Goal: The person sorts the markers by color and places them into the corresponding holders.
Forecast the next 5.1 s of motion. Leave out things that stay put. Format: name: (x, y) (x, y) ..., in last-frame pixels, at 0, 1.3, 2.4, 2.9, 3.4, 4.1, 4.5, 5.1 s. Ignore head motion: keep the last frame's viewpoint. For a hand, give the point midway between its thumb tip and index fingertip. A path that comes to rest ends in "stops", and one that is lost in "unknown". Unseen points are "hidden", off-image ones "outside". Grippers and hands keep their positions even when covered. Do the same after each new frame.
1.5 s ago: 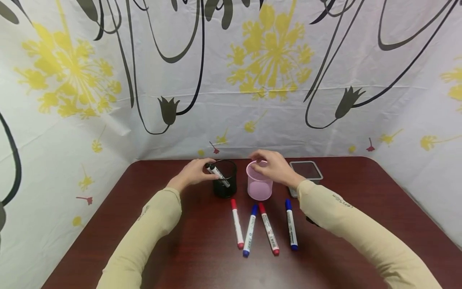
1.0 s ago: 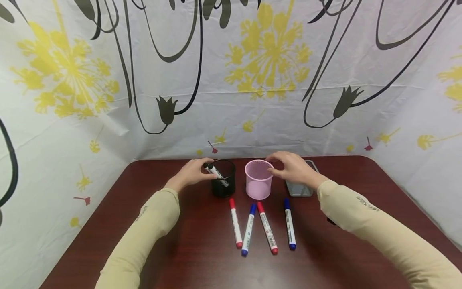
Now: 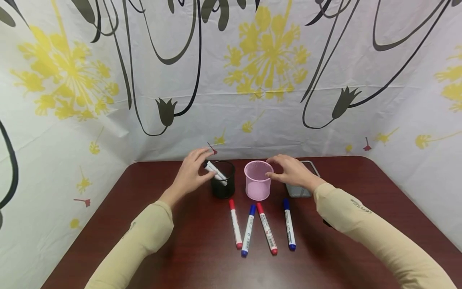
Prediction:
white marker with red cap: (235, 224) (235, 224) (233, 228) (235, 232) (239, 228) (249, 224) (251, 213) (250, 192)
left hand: (220, 164) (239, 232) (239, 231) (239, 231) (244, 229) (256, 225) (259, 212) (257, 191)

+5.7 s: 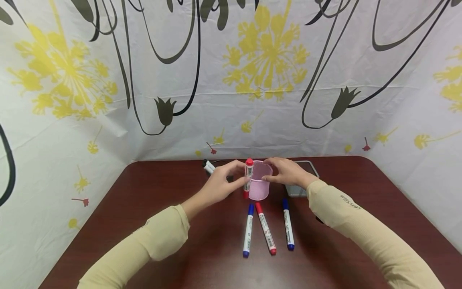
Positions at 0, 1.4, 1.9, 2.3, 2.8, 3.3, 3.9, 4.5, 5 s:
white marker with red cap: (248, 178) (251, 155) (252, 150) (252, 149) (252, 147) (252, 147) (253, 148) (252, 155) (251, 161)
left hand: (254, 175) (257, 150) (257, 146) (258, 144) (259, 142) (259, 142) (259, 144) (258, 150) (257, 156)

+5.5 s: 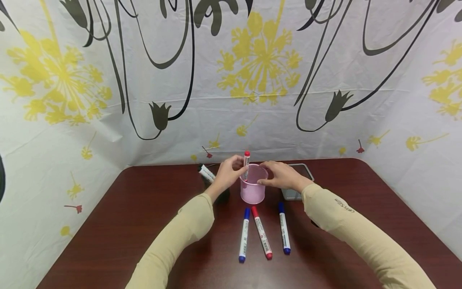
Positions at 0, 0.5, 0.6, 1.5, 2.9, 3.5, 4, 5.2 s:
white marker with red cap: (246, 170) (246, 174) (246, 174) (245, 179) stops
left hand: (252, 165) (252, 167) (252, 168) (252, 171) (264, 189) (272, 230) (270, 246) (272, 247)

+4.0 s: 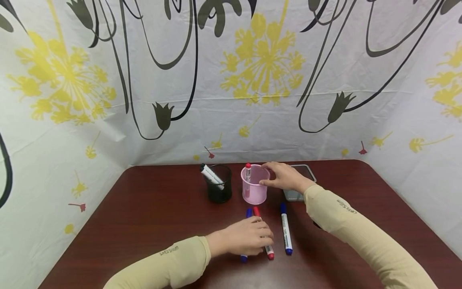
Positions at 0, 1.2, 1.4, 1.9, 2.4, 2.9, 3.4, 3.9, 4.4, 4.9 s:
white marker with red cap: (263, 233) (264, 232) (265, 234) (271, 238) (269, 233) (267, 220) (260, 204) (250, 189) (245, 166) (249, 156)
left hand: (272, 246) (274, 248) (276, 248) (283, 250) (281, 243) (277, 224) (266, 201) (256, 180) (252, 155) (256, 143)

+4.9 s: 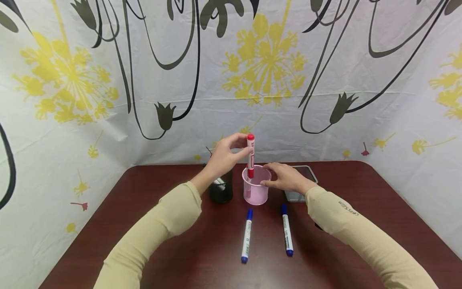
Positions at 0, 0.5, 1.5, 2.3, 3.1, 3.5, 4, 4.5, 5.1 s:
white marker with red cap: (250, 157) (257, 152) (258, 158) (255, 168) (255, 176) (256, 179) (256, 182) stops
left hand: (257, 144) (263, 139) (265, 147) (263, 158) (262, 165) (263, 168) (262, 172) (262, 171) (253, 165)

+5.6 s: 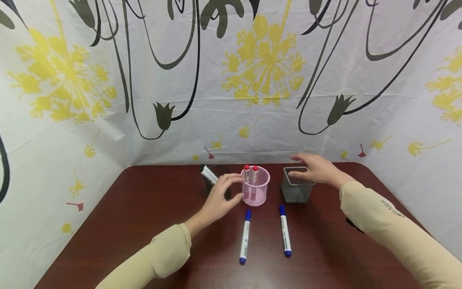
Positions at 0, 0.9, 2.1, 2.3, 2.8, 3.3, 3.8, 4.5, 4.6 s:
left hand: (248, 188) (244, 243) (250, 251) (250, 251) (251, 252) (252, 255) (257, 256) (260, 251) (262, 249)
right hand: (294, 167) (311, 177) stops

